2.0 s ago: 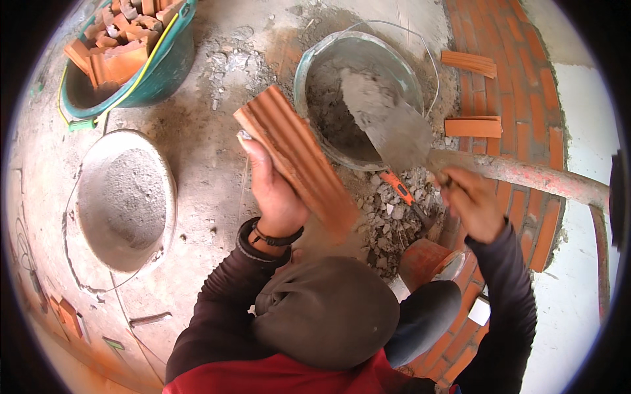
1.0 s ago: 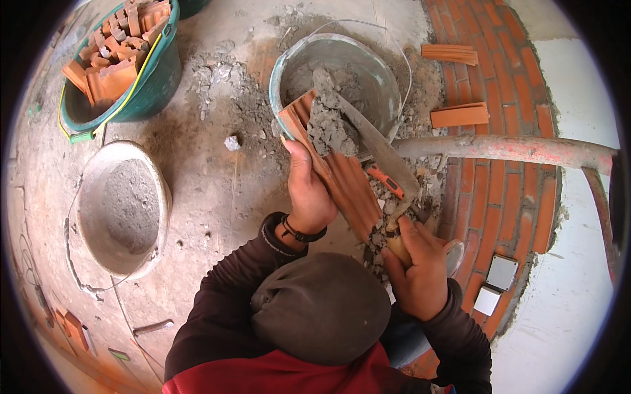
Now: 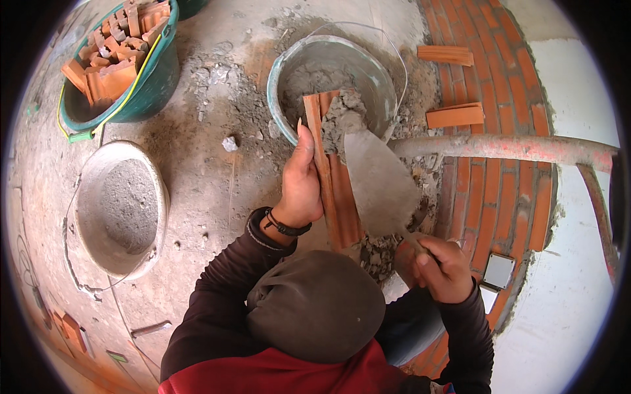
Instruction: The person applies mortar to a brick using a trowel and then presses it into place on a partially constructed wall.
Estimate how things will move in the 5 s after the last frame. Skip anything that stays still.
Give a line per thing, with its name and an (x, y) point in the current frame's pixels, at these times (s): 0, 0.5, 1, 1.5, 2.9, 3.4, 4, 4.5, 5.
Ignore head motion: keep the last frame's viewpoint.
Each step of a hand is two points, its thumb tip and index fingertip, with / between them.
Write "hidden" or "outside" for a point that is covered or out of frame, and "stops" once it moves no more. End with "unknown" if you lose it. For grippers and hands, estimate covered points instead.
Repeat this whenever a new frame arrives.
grooved orange brick tile: (334, 169) (327, 170) (324, 174) (284, 179) (276, 169) (291, 135) (309, 141) (298, 142) (297, 147)
wooden-handled trowel: (383, 189) (394, 182) (380, 185) (398, 102) (351, 126) (395, 156) (388, 193) (414, 186) (383, 209)
left hand: (295, 126)/(338, 120) (288, 128)/(326, 116) (287, 134)/(324, 122) (236, 149)/(261, 124) (226, 149)/(253, 124) (231, 112)/(260, 81) (247, 126)/(274, 98) (238, 125)/(267, 98) (241, 121)/(272, 99)
right hand: (416, 257)/(418, 263) (435, 249)/(432, 249) (429, 246)/(434, 245) (450, 148)/(445, 125) (401, 146)/(402, 141) (407, 242)/(410, 219) (390, 265)/(401, 244) (428, 270)/(434, 262) (427, 267)/(430, 248)

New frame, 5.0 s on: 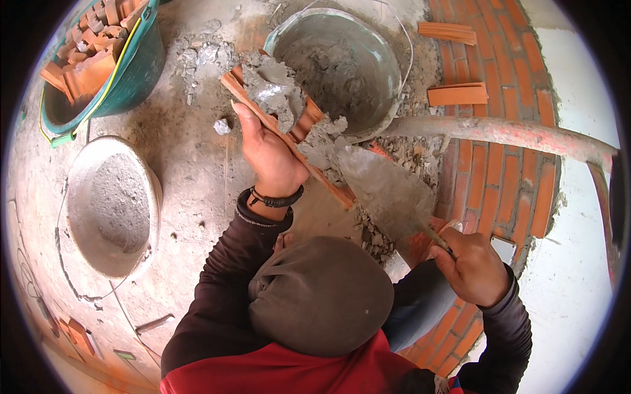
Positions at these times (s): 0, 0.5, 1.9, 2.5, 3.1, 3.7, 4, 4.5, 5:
grooved orange brick tile: (296, 128) (296, 132) (306, 140) (294, 133) (274, 132) (271, 139) (271, 138) (265, 142) (245, 147)
wooden-handled trowel: (389, 194) (412, 200) (358, 167) (388, 204) (418, 117) (338, 67) (338, 75) (343, 108) (331, 113)
left hand: (232, 103)/(266, 77) (236, 92)/(273, 71) (258, 89)/(296, 71) (242, 84)/(284, 70) (219, 95)/(250, 71) (218, 107)/(246, 87) (217, 107)/(245, 85) (210, 112)/(232, 89) (190, 127)/(210, 101)
right hand: (434, 256)/(438, 236) (459, 261)/(465, 255) (420, 201)/(428, 212) (456, 225)/(470, 230) (473, 168)/(480, 159) (381, 74)/(382, 70) (384, 89)/(384, 84) (387, 125)/(402, 124) (371, 127)/(391, 152)

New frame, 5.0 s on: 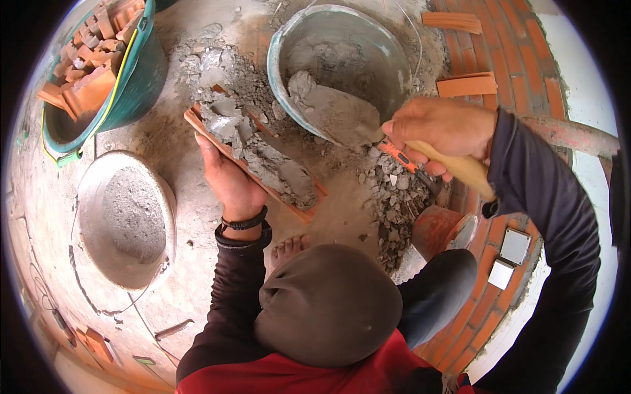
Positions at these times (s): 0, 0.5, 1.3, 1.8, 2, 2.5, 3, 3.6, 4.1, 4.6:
grooved orange brick tile: (256, 154) (266, 125) (287, 110) (296, 126) (294, 133) (306, 144) (318, 139) (316, 144) (311, 140) (362, 145)
wooden-handled trowel: (342, 116) (400, 128) (383, 183) (467, 151) (419, 183) (367, 143) (386, 98) (384, 102) (489, 230) (465, 266)
left hand: (198, 138)/(216, 109) (188, 105)/(216, 70) (222, 93)/(243, 62) (256, 68)/(293, 53) (258, 71)/(300, 57) (278, 76)/(320, 63) (286, 75)/(328, 64) (281, 78)/(328, 73) (266, 76)/(308, 45) (363, 76)/(396, 62)
right hand: (384, 128)/(405, 153) (408, 222)/(410, 212) (374, 243)/(383, 240) (453, 240)/(454, 229) (461, 219)/(461, 212) (429, 146)/(449, 154) (435, 120)/(454, 150) (431, 125)/(446, 151) (498, 274)/(496, 271) (470, 285)/(471, 280)

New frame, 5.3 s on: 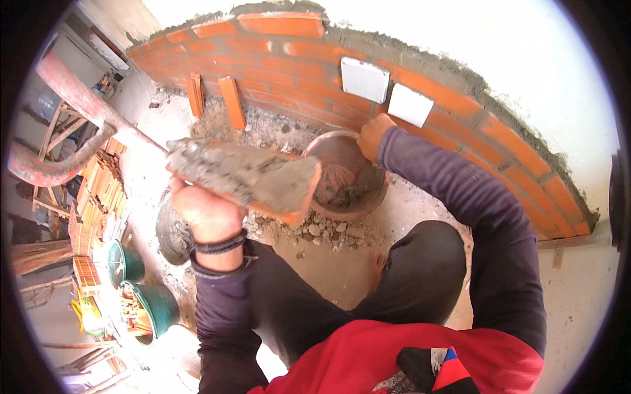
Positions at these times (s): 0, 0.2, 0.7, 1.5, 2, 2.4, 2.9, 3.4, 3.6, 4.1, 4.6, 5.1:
grooved orange brick tile: (244, 177) (299, 114) (367, 61) (384, 46) (386, 38) (388, 38) (389, 38) (390, 39) (389, 38) (390, 37) (390, 33) (383, 34)
left hand: (173, 172)/(193, 141) (216, 110)/(244, 78) (296, 59)/(316, 66) (325, 23)/(348, 35) (352, 23)/(356, 38) (367, 28)/(350, 44) (386, 44)/(316, 30) (385, 51)/(321, 26) (386, 52)/(323, 24) (390, 51)/(326, 27) (389, 50)/(320, 27) (385, 49)/(324, 26)
right hand: (372, 150)/(370, 145) (403, 109)/(401, 97) (440, 92)/(466, 58) (448, 71)/(477, 56) (449, 58)/(478, 52) (451, 55)/(481, 50) (450, 55)/(479, 51) (449, 57)/(479, 48) (448, 59)/(478, 49) (453, 65)/(472, 58) (433, 52)/(433, 27) (424, 50)/(406, 24)

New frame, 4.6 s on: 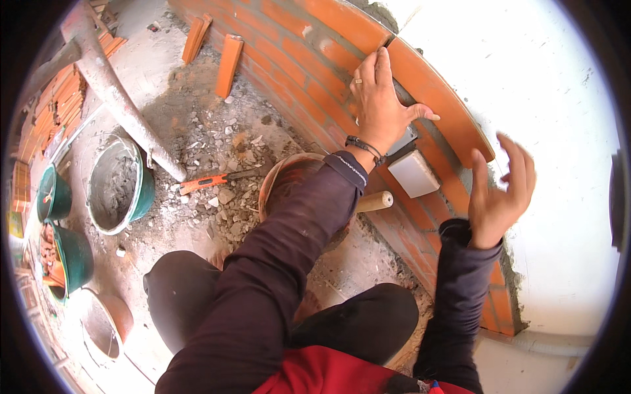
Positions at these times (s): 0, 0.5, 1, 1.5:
left hand: (432, 114)/(383, 49) (429, 111)/(388, 51) (366, 34)/(346, 17) (244, 185)/(237, 169)
right hand: (481, 154)/(501, 136) (468, 139)/(472, 107) (462, 154)/(481, 138) (352, 254)/(351, 223)

